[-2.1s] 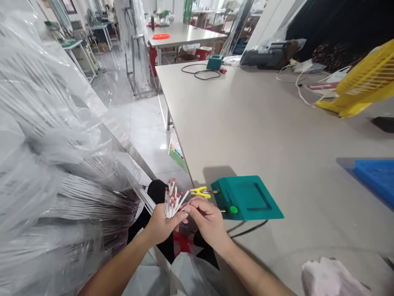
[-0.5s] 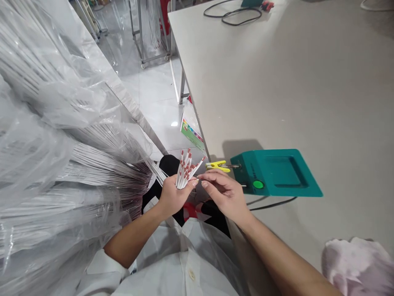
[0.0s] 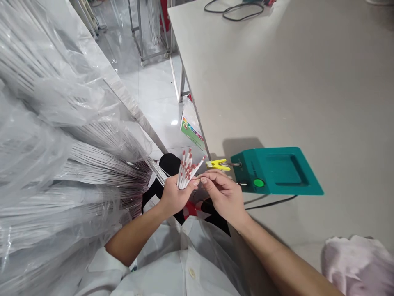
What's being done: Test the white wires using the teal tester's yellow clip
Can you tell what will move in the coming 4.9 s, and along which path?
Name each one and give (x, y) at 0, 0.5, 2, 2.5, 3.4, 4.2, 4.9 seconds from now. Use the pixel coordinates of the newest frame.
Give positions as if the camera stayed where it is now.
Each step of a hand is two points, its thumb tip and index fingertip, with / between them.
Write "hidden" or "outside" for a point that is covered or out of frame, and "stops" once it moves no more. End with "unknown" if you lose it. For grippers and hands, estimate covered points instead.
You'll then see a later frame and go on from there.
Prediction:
bundle of white wires with red tips: (186, 173) (179, 171) (169, 170) (179, 178) (182, 178) (183, 176) (189, 156)
left hand: (197, 180)/(197, 185) (196, 181)/(196, 190) (188, 182)/(189, 190) (196, 184)/(198, 192) (196, 185)/(197, 192) (196, 186)/(195, 180) (210, 166)/(205, 156)
right hand: (203, 178)/(199, 180) (203, 180)/(198, 181) (193, 180)/(188, 179) (195, 179)/(192, 182) (208, 188)/(203, 182) (205, 189)/(205, 198) (224, 163)/(233, 172)

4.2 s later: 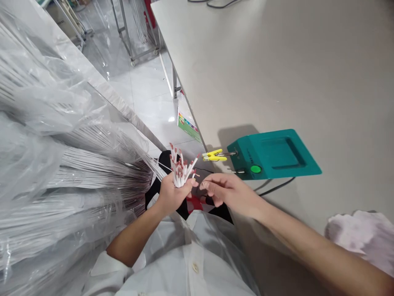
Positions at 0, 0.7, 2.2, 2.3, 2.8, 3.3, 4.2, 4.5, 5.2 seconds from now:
bundle of white wires with red tips: (180, 172) (184, 151) (183, 159) (180, 161) (186, 174) (185, 172) (179, 169) (184, 172) (175, 173)
left hand: (194, 180)/(193, 174) (205, 158)/(200, 149) (201, 167)/(196, 157) (198, 169)/(193, 159) (197, 185)/(199, 185) (199, 184)/(199, 183) (197, 175)/(196, 172) (198, 178)/(197, 174) (194, 175)/(197, 179)
right hand: (202, 182)/(203, 191) (220, 154)/(229, 162) (212, 163)/(214, 145) (211, 167)/(212, 149) (206, 181)/(201, 180) (202, 188)/(198, 185) (196, 181)/(190, 183) (203, 174)/(198, 175) (197, 173)/(196, 178)

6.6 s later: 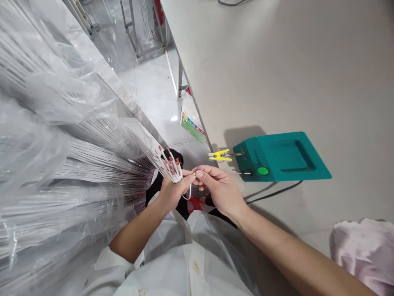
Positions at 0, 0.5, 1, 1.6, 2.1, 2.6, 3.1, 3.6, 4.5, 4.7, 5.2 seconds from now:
bundle of white wires with red tips: (171, 168) (184, 171) (182, 169) (183, 163) (191, 151) (195, 153) (185, 157) (178, 163) (180, 164) (164, 158) (187, 168)
left hand: (194, 175)/(197, 180) (200, 178)/(202, 182) (200, 176)/(202, 182) (201, 172)/(198, 164) (211, 159)/(205, 149) (211, 162)/(206, 151) (204, 167)/(199, 162) (201, 176)/(201, 178) (201, 171)/(202, 178) (186, 159)/(191, 163) (203, 174)/(203, 172)
right hand: (195, 171)/(192, 173) (204, 176)/(199, 174) (209, 178)/(204, 171) (223, 171)/(220, 169) (233, 151)/(233, 161) (225, 158)/(220, 147) (221, 164)/(219, 154) (203, 175)/(201, 172) (210, 170)/(208, 177) (206, 174)/(205, 179) (207, 173)/(204, 172)

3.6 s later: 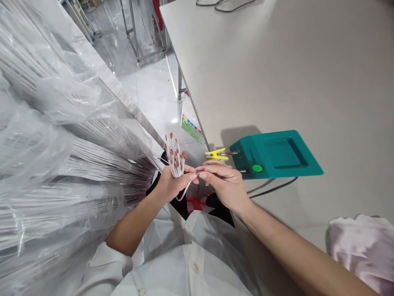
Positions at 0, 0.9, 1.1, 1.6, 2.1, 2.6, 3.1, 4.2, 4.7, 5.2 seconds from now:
bundle of white wires with red tips: (176, 161) (178, 162) (163, 157) (185, 166) (194, 172) (182, 161) (186, 169) (188, 171) (185, 170) (181, 169)
left hand: (198, 173)/(198, 175) (198, 168)/(199, 175) (184, 158)/(189, 162) (200, 172)/(200, 170) (202, 184)/(200, 192) (198, 171)/(197, 178) (199, 182)/(199, 189) (198, 177)/(201, 180) (202, 177)/(204, 179) (196, 174)/(199, 176)
right hand: (199, 173)/(198, 169) (206, 167)/(205, 174) (202, 172)/(202, 177) (204, 171)/(200, 170) (209, 181)/(204, 186) (215, 172)/(207, 170) (205, 178)/(201, 183) (208, 178)/(204, 178) (204, 173)/(199, 174) (207, 178)/(210, 190)

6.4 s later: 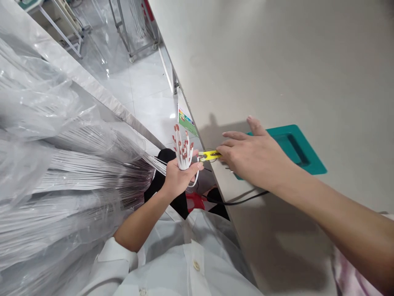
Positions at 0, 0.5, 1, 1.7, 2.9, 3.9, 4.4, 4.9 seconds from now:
bundle of white wires with red tips: (184, 153) (188, 152) (180, 157) (171, 173) (163, 175) (174, 172) (171, 173) (172, 177)
left hand: (203, 164)/(198, 152) (205, 163)/(199, 152) (198, 167)/(193, 155) (190, 182)/(193, 183) (185, 179)/(190, 177) (191, 178)/(191, 178) (188, 179)/(189, 179) (193, 189)/(191, 191)
right hand: (224, 151)/(227, 162) (217, 156)/(216, 154) (208, 166)/(210, 145) (192, 178)/(190, 182) (186, 189)/(188, 198) (192, 177)/(190, 179) (194, 174)/(192, 179) (193, 187)/(188, 191)

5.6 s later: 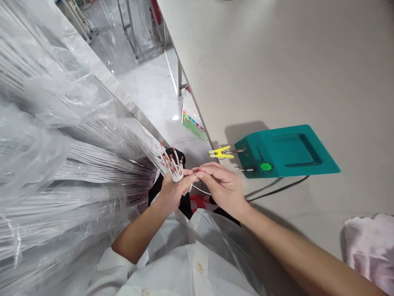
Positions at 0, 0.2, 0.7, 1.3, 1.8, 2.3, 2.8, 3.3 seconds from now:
bundle of white wires with red tips: (173, 167) (179, 169) (179, 165) (182, 162) (190, 150) (197, 150) (190, 152) (179, 160)
left hand: (195, 175)/(197, 178) (198, 179)/(199, 183) (197, 171)/(198, 174) (200, 172)/(198, 167) (210, 158)/(206, 148) (214, 161)/(209, 149) (208, 161)/(202, 150) (200, 170)/(200, 173)
right hand: (198, 172)/(194, 174) (201, 174)/(198, 175) (213, 175)/(208, 176) (217, 171)/(215, 169) (231, 147)/(235, 157) (228, 150)/(232, 155) (218, 163)/(220, 143) (202, 173)/(199, 167)

